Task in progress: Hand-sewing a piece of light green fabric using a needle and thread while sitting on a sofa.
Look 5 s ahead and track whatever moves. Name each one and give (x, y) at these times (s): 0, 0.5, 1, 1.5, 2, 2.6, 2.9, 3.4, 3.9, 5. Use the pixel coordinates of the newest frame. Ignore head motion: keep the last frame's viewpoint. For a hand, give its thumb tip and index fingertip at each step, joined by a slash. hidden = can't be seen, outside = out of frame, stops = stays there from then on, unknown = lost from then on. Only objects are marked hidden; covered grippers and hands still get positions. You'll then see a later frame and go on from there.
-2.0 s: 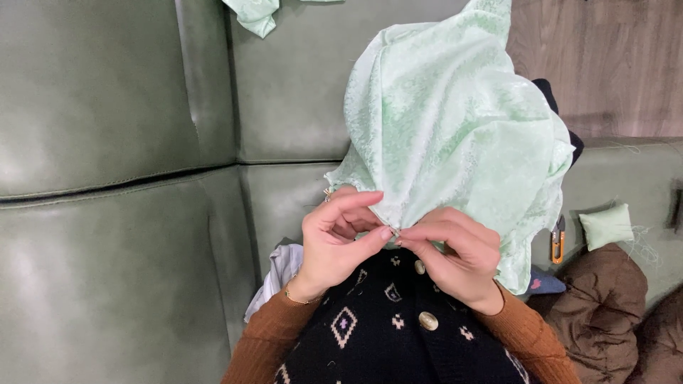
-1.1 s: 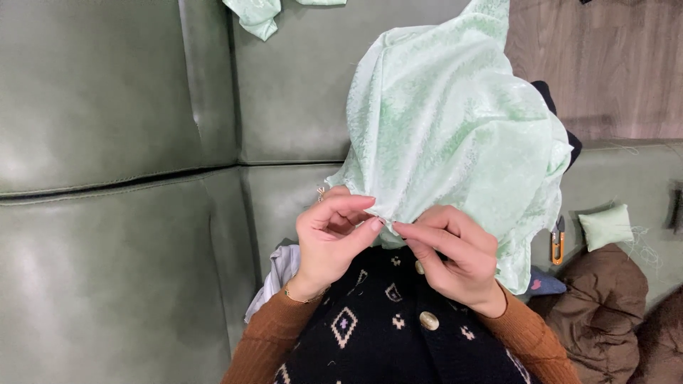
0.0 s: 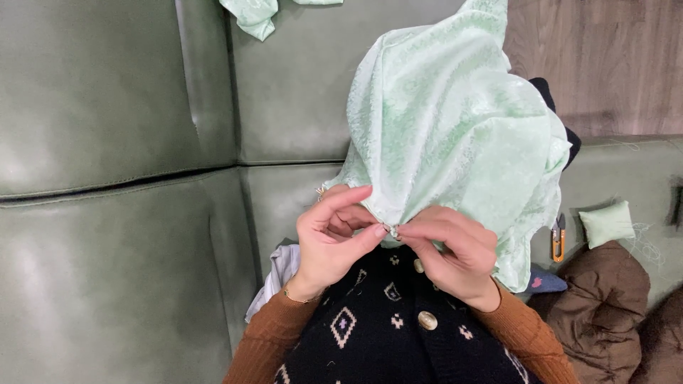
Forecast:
light green patterned fabric: (457, 139) (455, 138) (455, 138) (455, 139) (455, 139) (456, 138) (456, 138) (457, 139) (456, 139) (447, 150)
sewing needle with thread: (392, 228) (384, 222) (383, 224) (383, 226) (382, 228) (384, 231) (385, 231) (386, 232) (395, 221) (525, 155)
left hand: (383, 230)/(367, 188) (370, 217)/(361, 196) (369, 221)/(359, 198) (372, 226)/(362, 199) (371, 227)/(360, 200) (374, 231)/(365, 202) (375, 232)/(367, 201) (375, 233)/(366, 207) (389, 218)/(383, 195) (410, 209)/(415, 209)
right hand: (401, 227)/(398, 229) (410, 221)/(397, 223) (407, 224)/(395, 225) (406, 226)/(395, 228) (403, 230)/(394, 229) (409, 228)/(398, 233) (406, 230)/(396, 233) (398, 232)/(394, 235) (405, 211)/(404, 224) (548, 135)/(544, 151)

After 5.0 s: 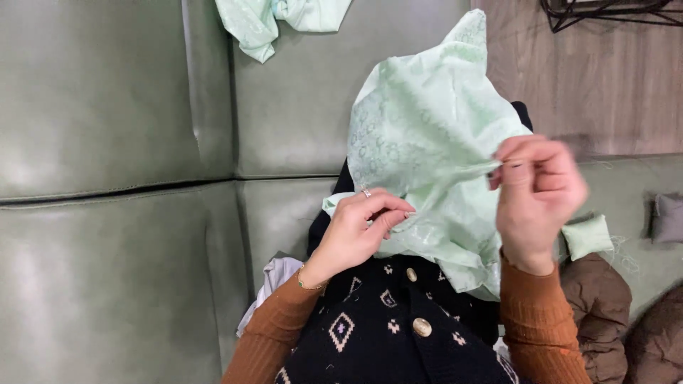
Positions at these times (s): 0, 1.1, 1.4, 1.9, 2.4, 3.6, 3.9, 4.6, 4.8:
light green patterned fabric: (435, 158) (445, 165) (451, 174) (457, 175) (455, 169) (438, 154) (434, 157) (425, 153) (426, 152)
sewing needle with thread: (506, 162) (483, 174) outside hidden hidden (447, 229) (436, 243) (365, 225) (366, 227)
left hand: (402, 213)/(407, 214) (414, 230)/(413, 228) (403, 229)/(390, 237) (394, 222)/(371, 237) (386, 195)/(384, 205) (364, 203)/(364, 188) (374, 214)/(374, 193) (360, 227)/(351, 204) (364, 231)/(359, 208)
right hand: (525, 145)/(522, 159) (490, 167)/(488, 173) outside unknown

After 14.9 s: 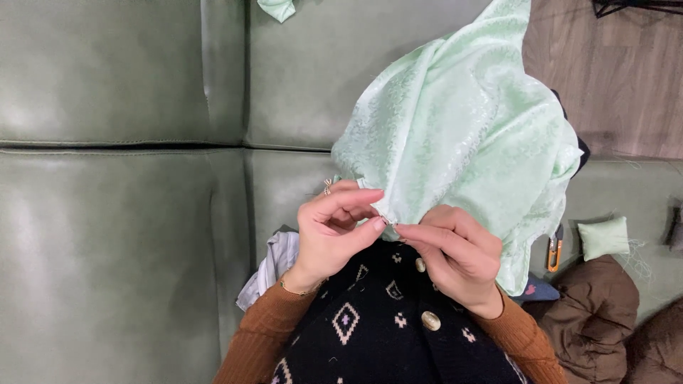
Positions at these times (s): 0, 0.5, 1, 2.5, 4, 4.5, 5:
light green patterned fabric: (467, 135) (467, 136) (469, 136) (474, 144) (457, 147) (469, 148) (471, 150)
sewing needle with thread: (391, 224) (390, 224) (391, 224) (419, 184) (596, 55) (527, 124) (467, 182)
left hand: (384, 222)/(378, 191) (382, 225)/(374, 195) (385, 224)/(373, 195) (414, 196)/(424, 176) (391, 178)/(414, 183) (385, 175)/(408, 183) (406, 199)/(407, 194)
right hand: (407, 227)/(401, 226) (399, 227)/(399, 226) (401, 222)/(400, 225) (421, 181)/(424, 180) (592, 51)/(595, 63) unknown

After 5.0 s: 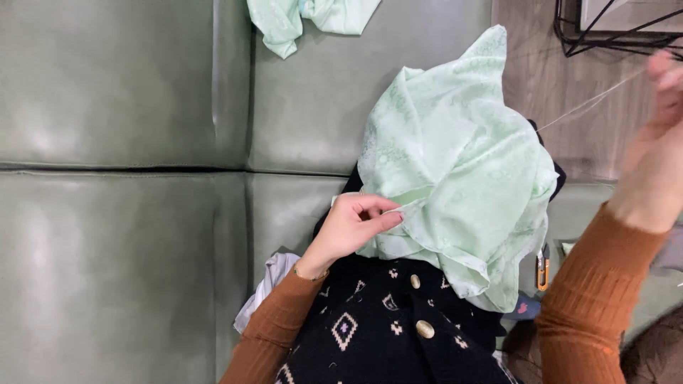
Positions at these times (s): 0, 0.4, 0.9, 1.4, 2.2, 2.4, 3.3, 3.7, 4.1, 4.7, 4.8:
light green patterned fabric: (457, 171) (465, 163) (436, 176) (407, 202) (435, 167) (428, 167) (436, 156) stops
sewing needle with thread: (454, 198) (415, 239) hidden hidden (468, 265) (463, 267) (407, 224) (407, 229) (407, 233) (407, 241) (407, 242)
left hand: (399, 216)/(401, 211) (406, 205)/(414, 219) (289, 113)/(306, 78) (296, 163)/(311, 154) (395, 197)/(396, 171) (398, 202)/(399, 179) (399, 226)/(393, 202) (400, 231)/(395, 204) (398, 234)/(395, 210) (403, 241)/(399, 208) (402, 241)/(399, 208)

